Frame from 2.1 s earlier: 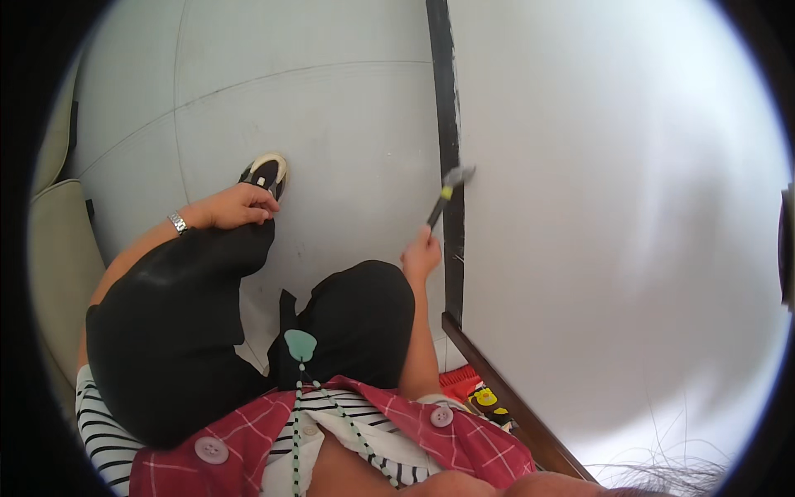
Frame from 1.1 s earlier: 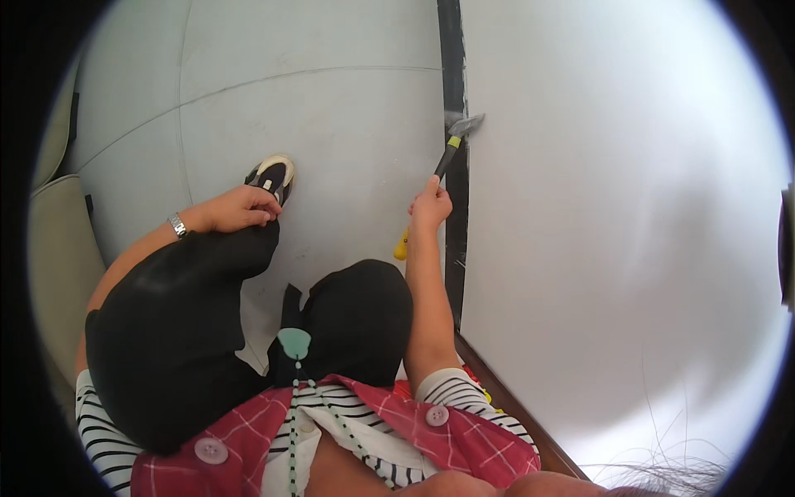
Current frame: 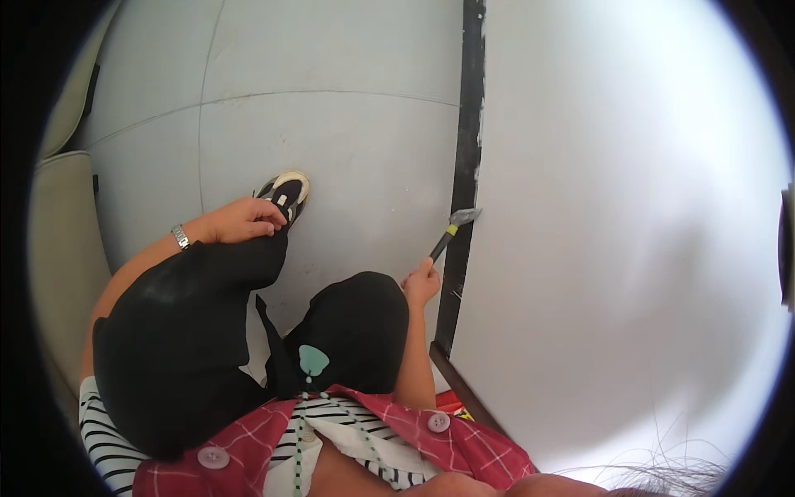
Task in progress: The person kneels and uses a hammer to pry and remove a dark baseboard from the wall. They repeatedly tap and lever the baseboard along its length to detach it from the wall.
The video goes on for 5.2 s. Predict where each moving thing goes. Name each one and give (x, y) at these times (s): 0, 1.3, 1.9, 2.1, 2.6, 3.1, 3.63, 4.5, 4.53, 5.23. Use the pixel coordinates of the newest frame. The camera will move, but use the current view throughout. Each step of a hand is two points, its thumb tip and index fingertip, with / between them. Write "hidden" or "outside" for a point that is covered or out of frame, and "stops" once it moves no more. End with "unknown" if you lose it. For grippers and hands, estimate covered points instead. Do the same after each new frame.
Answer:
metal scraper with black and yellow handle: (435, 255) (450, 247) (462, 210) (451, 253) (478, 233) (429, 253) (431, 243) (440, 223) (440, 224) (432, 233)
left hand: (271, 230)/(281, 226) (275, 223)/(285, 222) (279, 222)/(286, 222) (278, 222)/(285, 222) (394, 209)/(385, 213) (443, 240)/(432, 244) (446, 238)/(435, 236) (455, 218)/(446, 217) (454, 218)/(446, 217) (449, 220)/(440, 218)
right hand: (433, 251)/(420, 263) (445, 249)/(433, 261) (459, 216)/(449, 226) (445, 256)/(435, 264) (468, 247)/(462, 249) (409, 276)/(401, 273) (412, 261)/(398, 260) (415, 243)/(401, 250) (415, 244)/(402, 250) (409, 247)/(397, 256)

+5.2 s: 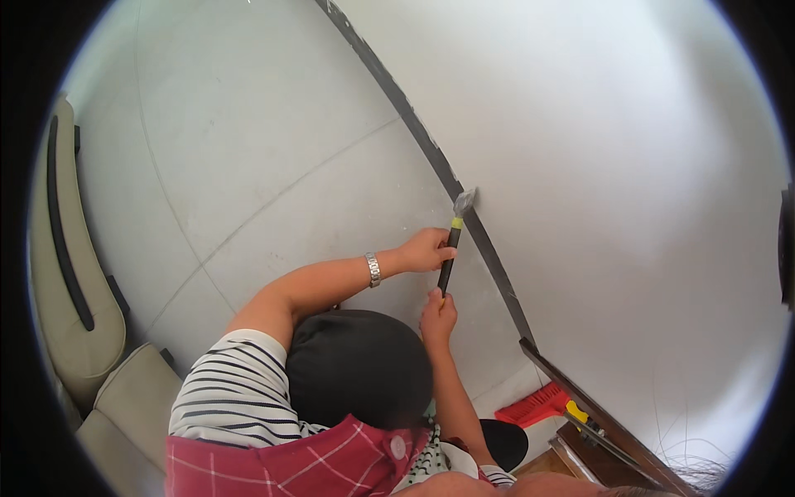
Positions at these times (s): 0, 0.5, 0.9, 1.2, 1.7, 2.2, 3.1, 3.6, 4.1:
metal scraper with black and yellow handle: (447, 262) (446, 258) (445, 263) (433, 216) (435, 264) (453, 260) (449, 253) (451, 267) (440, 243)
left hand: (453, 244)/(444, 247) (453, 245)/(443, 247) (451, 246)/(442, 247) (437, 201)/(434, 206) (439, 242)/(449, 240) (460, 237)/(464, 235) (457, 233)/(461, 229) (460, 245)/(464, 242) (446, 220)/(452, 215)
right hand: (434, 286)/(429, 297) (432, 284)/(427, 295) (432, 289)/(426, 299) (425, 246)/(430, 255) (418, 295)/(421, 294) (438, 286)/(444, 295) (433, 280)/(444, 289) (442, 301)/(433, 298) (428, 277)/(420, 277)

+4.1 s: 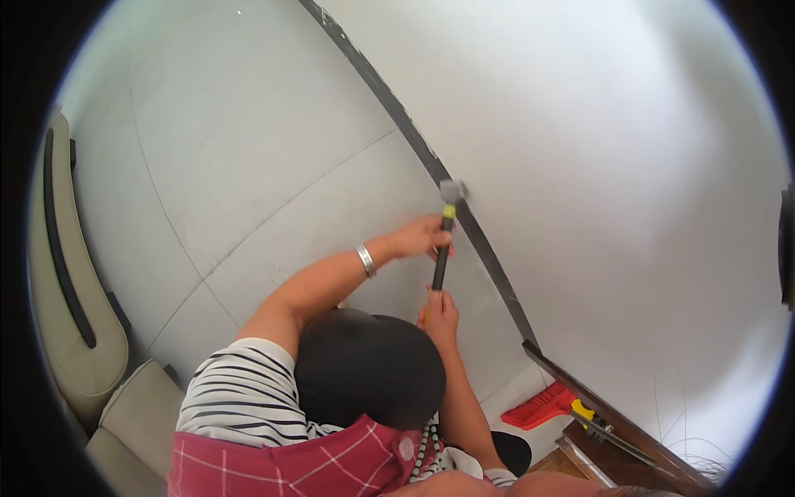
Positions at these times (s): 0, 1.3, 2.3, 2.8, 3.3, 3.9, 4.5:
metal scraper with black and yellow handle: (442, 255) (423, 224) (420, 215) (413, 203) (384, 145) (404, 218) (424, 210)
left hand: (448, 232)/(452, 226) (430, 204)/(430, 206) (425, 188)/(425, 192) (419, 174)/(421, 174) (378, 109)/(382, 115) (404, 187)/(411, 191) (429, 183)/(429, 187)
right hand: (431, 290)/(424, 290) (416, 262)/(408, 265) (408, 248)/(402, 255) (402, 235)/(398, 242) (383, 180)/(388, 181) (397, 254)/(404, 257) (412, 247)/(420, 256)

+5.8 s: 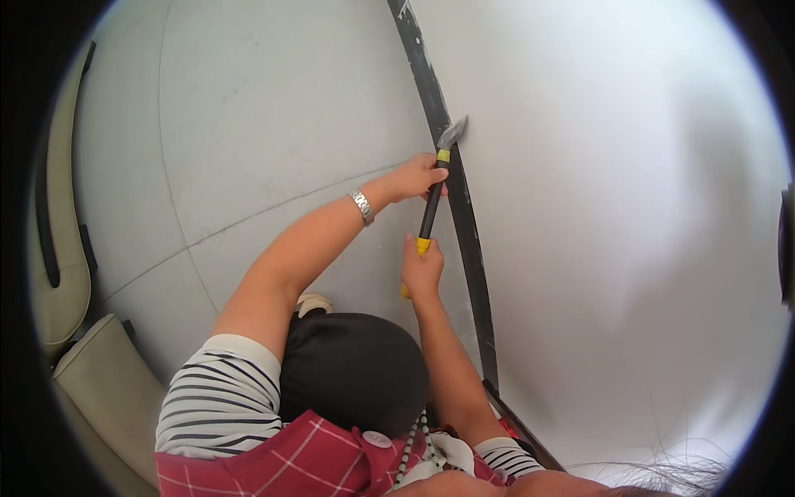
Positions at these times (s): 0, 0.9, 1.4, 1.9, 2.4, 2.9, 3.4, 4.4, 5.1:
metal scraper with black and yellow handle: (432, 204) (429, 183) (429, 156) (417, 142) (416, 106) (410, 112) (430, 220) (409, 182) (411, 158)
left hand: (445, 179)/(444, 185) (444, 151)/(444, 159) (442, 128)/(442, 139) (436, 113)/(435, 124) (429, 76)/(432, 92) (425, 79)/(427, 92) (446, 202)/(441, 205) (426, 155)/(423, 160) (425, 129)/(423, 134)
right hand: (409, 242)/(413, 256) (406, 218)/(409, 232) (407, 195)/(413, 209) (401, 180)/(406, 196) (398, 137)/(401, 159) (393, 140)/(396, 160) (410, 248)/(409, 261) (387, 205)/(386, 218) (393, 180)/(395, 195)

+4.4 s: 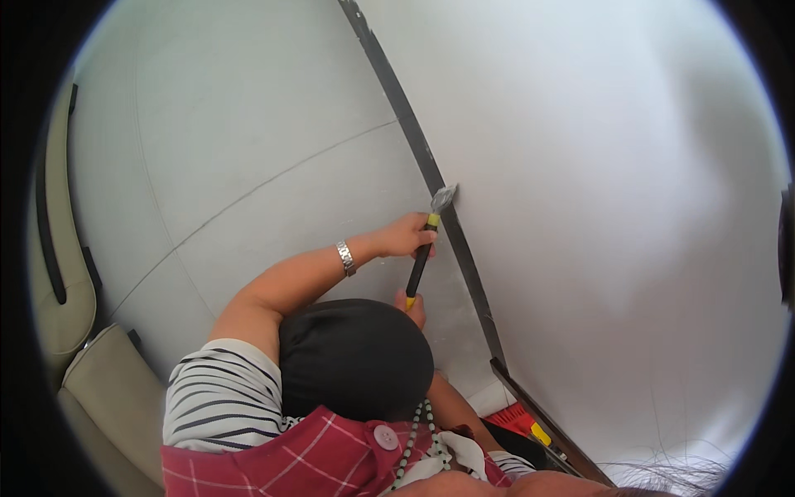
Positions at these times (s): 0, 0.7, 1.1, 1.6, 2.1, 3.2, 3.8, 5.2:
metal scraper with black and yellow handle: (420, 263) (417, 239) (415, 223) (416, 223) (433, 273) (434, 268) (415, 191) (390, 120)
left hand: (434, 233)/(432, 237) (428, 204)/(427, 208) (424, 186)/(423, 191) (424, 192)/(425, 195) (442, 250)/(439, 252) (442, 238)/(439, 242) (381, 141)/(383, 137) (56, 227)/(45, 222)
right hand: (400, 292)/(402, 302) (402, 268)/(407, 280) (400, 255)/(405, 268) (405, 256)/(412, 269) (423, 306)/(426, 316) (421, 297)/(424, 308) (408, 191)/(409, 205) (407, 124)/(400, 155)

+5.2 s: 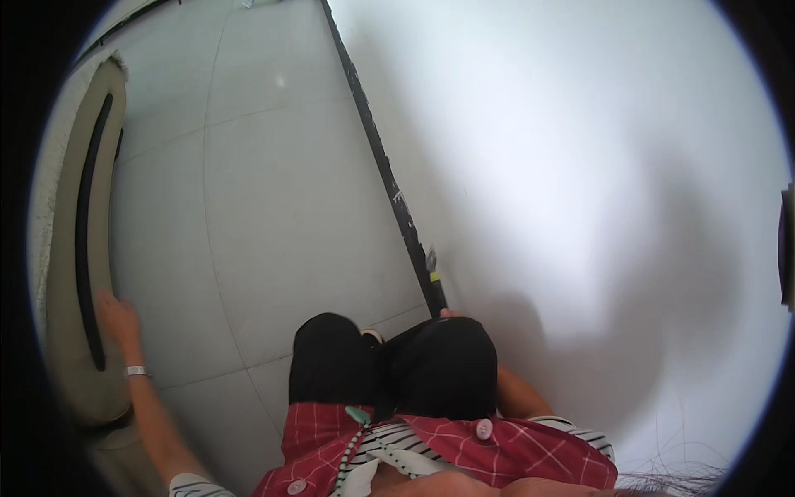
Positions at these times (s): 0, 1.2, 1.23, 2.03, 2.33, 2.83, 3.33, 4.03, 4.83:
metal scraper with black and yellow handle: (441, 304) (403, 275) (412, 280) (422, 277) (400, 237) (421, 242) (420, 271) (407, 238) (424, 286)
left hand: (130, 298)/(113, 285) (215, 164)/(223, 154) (200, 165)/(208, 155) (217, 183)/(235, 150) (198, 199)/(221, 165) (173, 209)/(204, 165) (172, 226)/(200, 176) (156, 251)/(183, 195) (179, 235)/(206, 190)
right hand: (451, 309)/(444, 323) (407, 278)/(398, 293) (413, 280)/(404, 294) (407, 263)/(394, 277) (399, 246)/(388, 261) (423, 250)/(410, 266) (420, 265)/(410, 281) (414, 238)/(403, 256) (424, 280)/(413, 295)

